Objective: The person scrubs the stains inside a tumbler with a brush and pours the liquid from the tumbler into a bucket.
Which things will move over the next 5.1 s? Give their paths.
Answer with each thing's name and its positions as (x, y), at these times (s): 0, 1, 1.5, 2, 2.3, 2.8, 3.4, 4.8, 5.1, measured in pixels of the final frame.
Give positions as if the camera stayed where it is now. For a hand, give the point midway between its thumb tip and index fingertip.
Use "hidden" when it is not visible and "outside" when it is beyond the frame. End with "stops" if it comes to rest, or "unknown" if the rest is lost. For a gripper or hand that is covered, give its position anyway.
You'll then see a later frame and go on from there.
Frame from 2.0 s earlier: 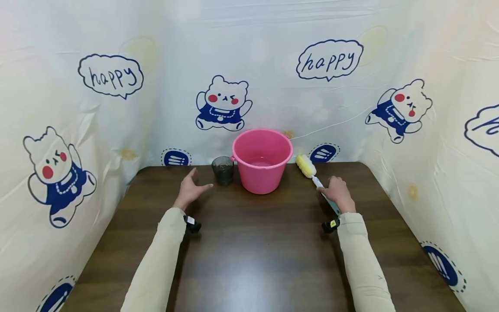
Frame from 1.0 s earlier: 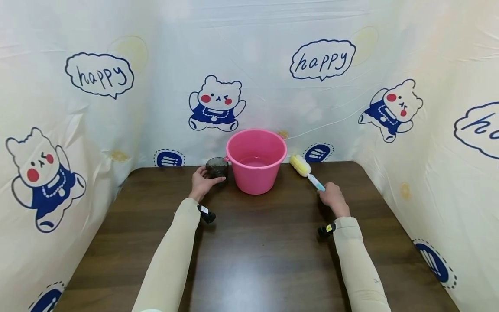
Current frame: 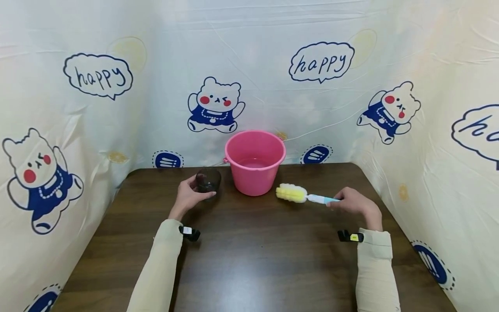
dark translucent tumbler: (208, 181) (236, 199) (242, 199) (242, 202) (242, 201) (242, 199) (242, 197) (247, 199) (246, 200)
sponge brush with blue and white handle: (313, 198) (279, 202) (270, 203) (269, 206) (268, 204) (268, 203) (269, 201) stops
left hand: (203, 185) (233, 201) (240, 201) (241, 203) (241, 204) (241, 200) stops
right hand: (324, 208) (292, 211) (280, 211) (277, 213) (276, 210) (276, 210) (278, 207) (281, 200) (277, 203)

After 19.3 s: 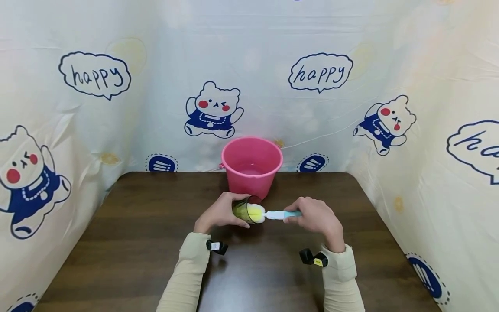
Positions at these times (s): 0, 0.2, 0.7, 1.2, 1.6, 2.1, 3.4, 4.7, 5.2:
dark translucent tumbler: (245, 210) (244, 206) (246, 209) (244, 207) (237, 204) (237, 204) (240, 207) (236, 206) (238, 203)
sponge brush with blue and white handle: (271, 215) (272, 208) (275, 211) (272, 209) (266, 200) (263, 206) (269, 210) (262, 211) (268, 206)
left hand: (244, 211) (244, 208) (247, 211) (244, 209) (237, 206) stops
right hand: (278, 218) (278, 214) (281, 217) (277, 213) (271, 201) (269, 211) (275, 214) (268, 216) (274, 209)

